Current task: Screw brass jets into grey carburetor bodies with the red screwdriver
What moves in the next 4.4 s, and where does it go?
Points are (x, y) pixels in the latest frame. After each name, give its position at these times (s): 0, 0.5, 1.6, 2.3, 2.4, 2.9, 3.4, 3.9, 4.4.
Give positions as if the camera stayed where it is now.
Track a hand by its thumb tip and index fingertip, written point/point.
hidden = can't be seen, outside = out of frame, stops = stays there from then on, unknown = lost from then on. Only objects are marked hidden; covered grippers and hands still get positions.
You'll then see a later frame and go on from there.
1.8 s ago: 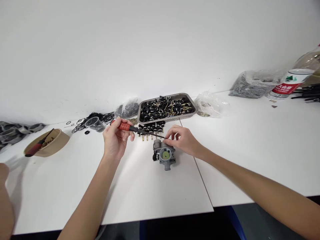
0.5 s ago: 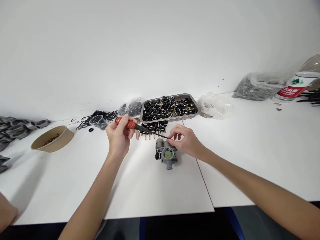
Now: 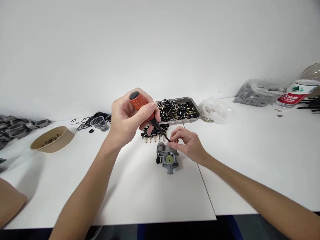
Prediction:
red-handled screwdriver: (149, 115) (144, 120) (152, 133) (156, 134) (155, 134) (156, 135) (160, 134) (159, 134) (163, 133)
left hand: (158, 103)/(151, 109) (154, 107)/(147, 114) (165, 127)/(165, 131) (172, 132)/(170, 136) (173, 133)/(170, 136) (176, 134)/(172, 139) (170, 136)/(177, 124) (166, 136)/(171, 120) (165, 130)/(176, 117)
right hand: (168, 143)/(171, 144) (165, 153)/(167, 147) (162, 168)/(155, 161) (163, 169)/(156, 160) (163, 169)/(156, 160) (162, 168)/(155, 160) (162, 169)/(155, 161) (162, 168)/(155, 160) (163, 166)/(155, 160)

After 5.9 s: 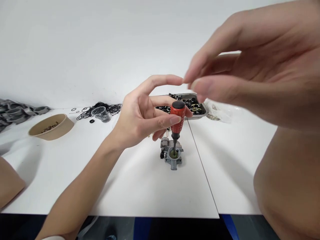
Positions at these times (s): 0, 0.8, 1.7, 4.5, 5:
left hand: (182, 122)/(183, 82) (183, 127)/(187, 80) (183, 122)/(182, 80) (185, 133)/(194, 88) (195, 140)/(198, 88)
right hand: (211, 68)/(200, 84) (165, 107)/(182, 113) (176, 102)/(176, 110) (170, 113)/(169, 109) (154, 109)/(195, 108)

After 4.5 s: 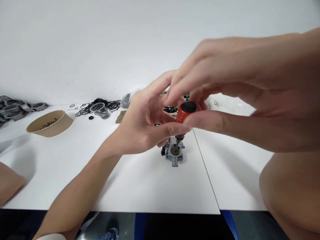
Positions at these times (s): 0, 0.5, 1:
left hand: (193, 132)/(205, 83) (205, 140)/(210, 84) (200, 141)/(214, 88)
right hand: (178, 111)/(177, 107) (162, 107)/(204, 106) (190, 115)/(184, 114)

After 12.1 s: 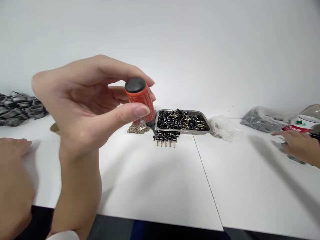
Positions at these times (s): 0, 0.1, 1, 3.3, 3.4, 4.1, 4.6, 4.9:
red-handled screwdriver: (143, 105) (148, 106) (180, 136) (169, 153) stops
grey carburetor body with brass plate: (296, 155) (299, 154) outside outside outside hidden hidden hidden
grey carburetor body: hidden hidden (119, 124) hidden (132, 137) (182, 156) (187, 165) (185, 166)
left hand: (157, 96)/(153, 78) (162, 103)/(166, 80) (185, 137)/(181, 129) unknown
right hand: (271, 131)/(267, 134) (257, 134)/(249, 131) (209, 136)/(203, 136) (197, 138)/(194, 136) (188, 146)/(186, 137) (184, 163)/(188, 157) (183, 168)/(190, 166) (180, 171)/(188, 164)

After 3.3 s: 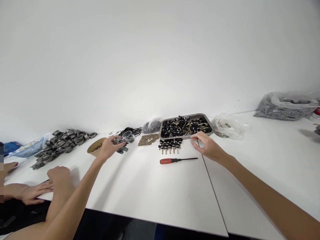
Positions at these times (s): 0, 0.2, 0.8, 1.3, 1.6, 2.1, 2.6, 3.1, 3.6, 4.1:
grey carburetor body: hidden (136, 151) (177, 162) (185, 170) stops
brass shaft with black lever: (178, 147) (178, 147) (178, 147) (178, 147) (178, 147) (178, 147) (178, 147) (186, 142) (164, 143) (162, 143)
right hand: (194, 142)/(192, 141) (185, 152)/(183, 143) (179, 168)/(184, 162) (180, 172)/(187, 170) (179, 176)/(186, 169) (184, 145)/(184, 144) (191, 139)/(185, 141) (193, 138)/(193, 141) (172, 140)/(172, 144) (177, 147)/(178, 151)

